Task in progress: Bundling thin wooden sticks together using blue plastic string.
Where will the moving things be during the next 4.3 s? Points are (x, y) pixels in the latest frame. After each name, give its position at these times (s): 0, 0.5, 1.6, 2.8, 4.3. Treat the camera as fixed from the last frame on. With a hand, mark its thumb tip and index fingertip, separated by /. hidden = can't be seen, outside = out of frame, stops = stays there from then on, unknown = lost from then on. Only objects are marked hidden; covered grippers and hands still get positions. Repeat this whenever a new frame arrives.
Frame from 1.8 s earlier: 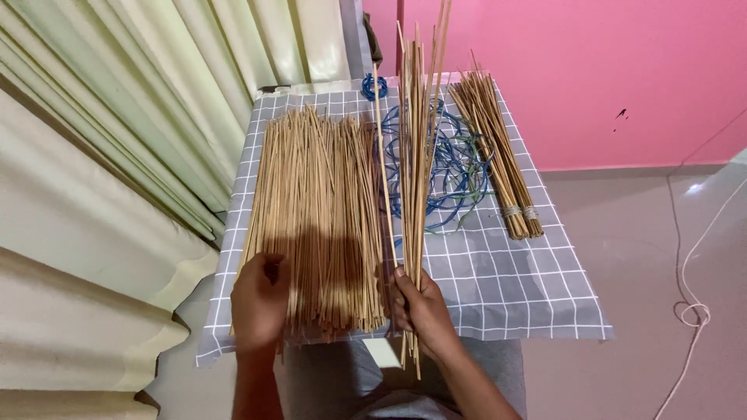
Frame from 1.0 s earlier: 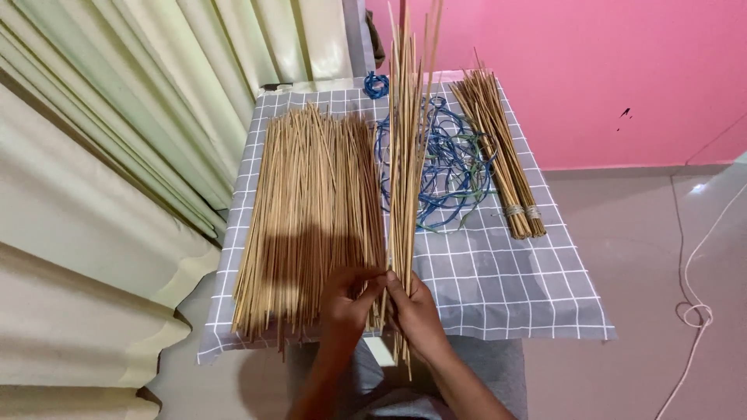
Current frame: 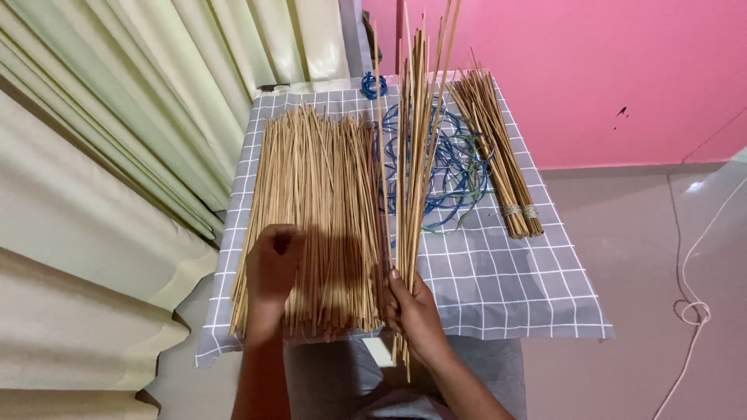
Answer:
untied bunch of thin wooden sticks: (411, 196) (398, 197) (419, 173) (431, 130) (393, 152)
left hand: (305, 238)/(305, 238) (374, 268)/(375, 262) (368, 272)/(370, 266) (461, 181)/(455, 189) (418, 168)/(423, 206)
right hand: (394, 275)/(387, 285) (382, 283)/(373, 280) (395, 257)/(383, 258) (400, 242)/(401, 243) (388, 251)/(404, 286)

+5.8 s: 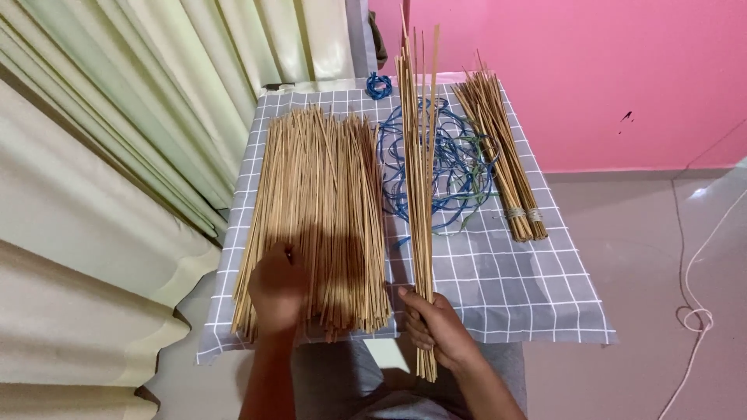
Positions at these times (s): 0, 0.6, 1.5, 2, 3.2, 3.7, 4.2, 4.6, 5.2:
untied bunch of thin wooden sticks: (420, 210) (418, 209) (447, 193) (451, 193) (444, 201) (445, 200) (449, 200) (453, 200) (434, 205)
single thin wooden stick: hidden hidden hidden hidden hidden hidden hidden (361, 216) (391, 228)
left hand: (292, 252)/(294, 258) (323, 261)/(324, 258) (386, 238)/(394, 235) (377, 239)/(374, 233) (316, 233)/(308, 209) (318, 226)/(308, 212) (370, 246)/(369, 248) (358, 246)/(358, 251) (392, 240)/(394, 239)
right hand: (404, 294)/(422, 320) (402, 289)/(394, 310) (425, 282)/(415, 285) (430, 273)/(422, 284) (423, 277)/(416, 287) (424, 277)/(418, 289) (427, 278)/(419, 289) (427, 275)/(421, 285) (411, 280)/(399, 283)

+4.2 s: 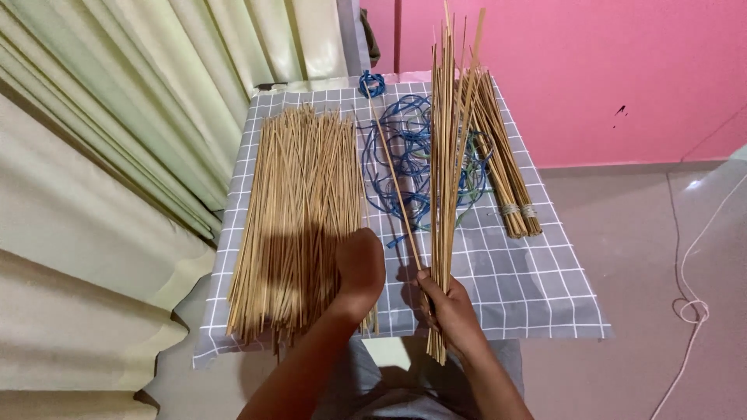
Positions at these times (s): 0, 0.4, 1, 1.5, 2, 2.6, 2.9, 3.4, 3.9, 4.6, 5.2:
untied bunch of thin wooden sticks: (444, 198) (448, 199) (429, 204) (434, 207) (417, 137) (405, 155) (395, 156) (320, 178) (296, 217) stops
single thin wooden stick: hidden (356, 216) (386, 227) (391, 221) hidden hidden hidden hidden hidden hidden hidden
left hand: (366, 246)/(365, 248) (354, 246)/(353, 251) (387, 240)/(389, 238) (383, 226)/(394, 226) (445, 215)/(438, 181) (431, 222)/(425, 227) (421, 217)/(420, 226) (347, 218)/(350, 246) (304, 219)/(316, 246) (300, 219)/(315, 242) (318, 225)/(324, 244)
right hand: (423, 276)/(415, 288) (423, 274)/(417, 284) (407, 279)/(395, 282) (408, 285)/(395, 286) (386, 262)/(390, 284) (382, 273)/(382, 260) (388, 277)/(385, 289) (348, 311)/(353, 296) (360, 269)/(369, 261) (380, 276)/(378, 277) (322, 271)/(325, 273)

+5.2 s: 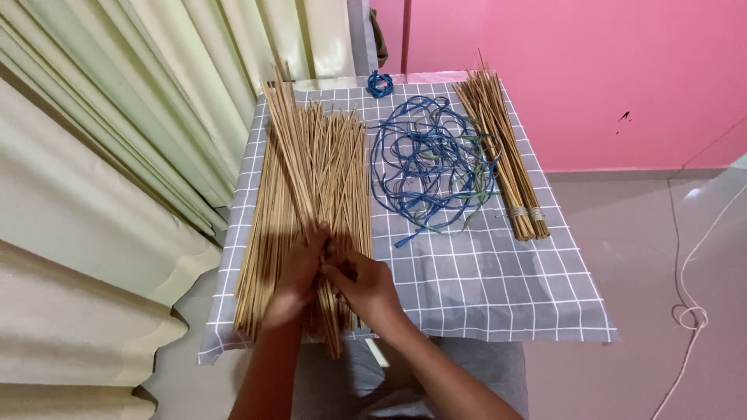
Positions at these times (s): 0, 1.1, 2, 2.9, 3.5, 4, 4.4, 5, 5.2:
single thin wooden stick: hidden hidden hidden hidden hidden (370, 234) (389, 238) hidden hidden
right hand: (329, 267)/(331, 270) (374, 266)/(380, 269) (330, 266)/(336, 272) (340, 228)/(336, 208) (353, 233)/(343, 201) (370, 252)/(375, 252) (391, 256)/(393, 255) (333, 261)/(337, 259) (368, 247)/(372, 253)

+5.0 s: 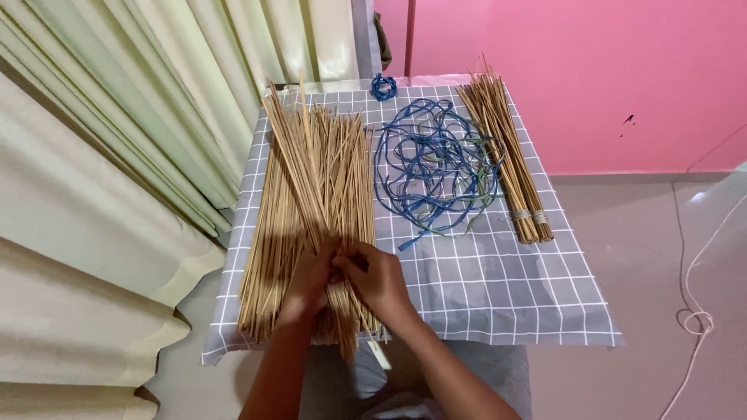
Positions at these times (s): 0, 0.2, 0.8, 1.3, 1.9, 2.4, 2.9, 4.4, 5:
left hand: (332, 228)/(341, 247) (331, 231)/(339, 250) (327, 235)/(333, 251) (330, 235)/(340, 245) (318, 231)/(337, 248) (321, 231)/(330, 254) (321, 232)/(334, 256) (325, 235)/(333, 251) (308, 229)/(340, 249)
right hand: (335, 261)/(338, 258) (370, 246)/(374, 253) (382, 257)/(386, 258) (385, 289)/(388, 288) (342, 266)/(344, 264) (375, 258)/(378, 257) (355, 256)/(360, 254) (387, 268)/(393, 268) (338, 275)/(344, 275)

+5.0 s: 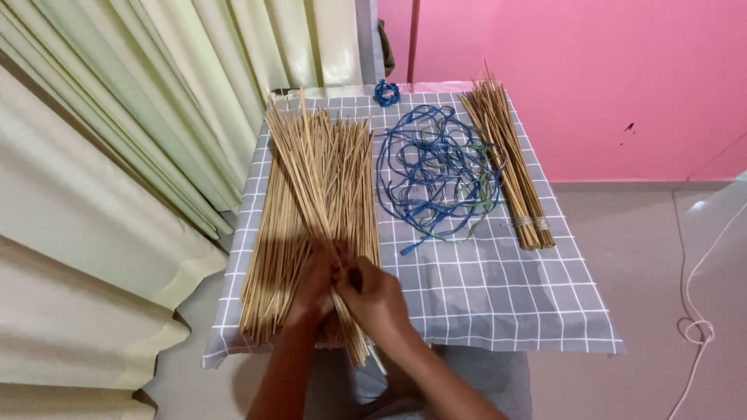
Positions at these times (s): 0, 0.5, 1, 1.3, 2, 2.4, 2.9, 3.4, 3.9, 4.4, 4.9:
left hand: (311, 232)/(343, 252) (324, 236)/(331, 256) (326, 235)/(338, 252) (320, 235)/(341, 250) (324, 234)/(341, 254) (328, 235)/(340, 253) (332, 236)/(338, 256) stops
right hand: (340, 278)/(346, 277) (376, 264)/(384, 266) (377, 266)/(382, 270) (373, 268)/(379, 272) (341, 264)/(344, 263) (377, 266)/(383, 266) (380, 270)/(385, 273) (381, 265)/(381, 263) (380, 269)/(384, 268) (383, 264)/(384, 263) (373, 265)/(377, 263)

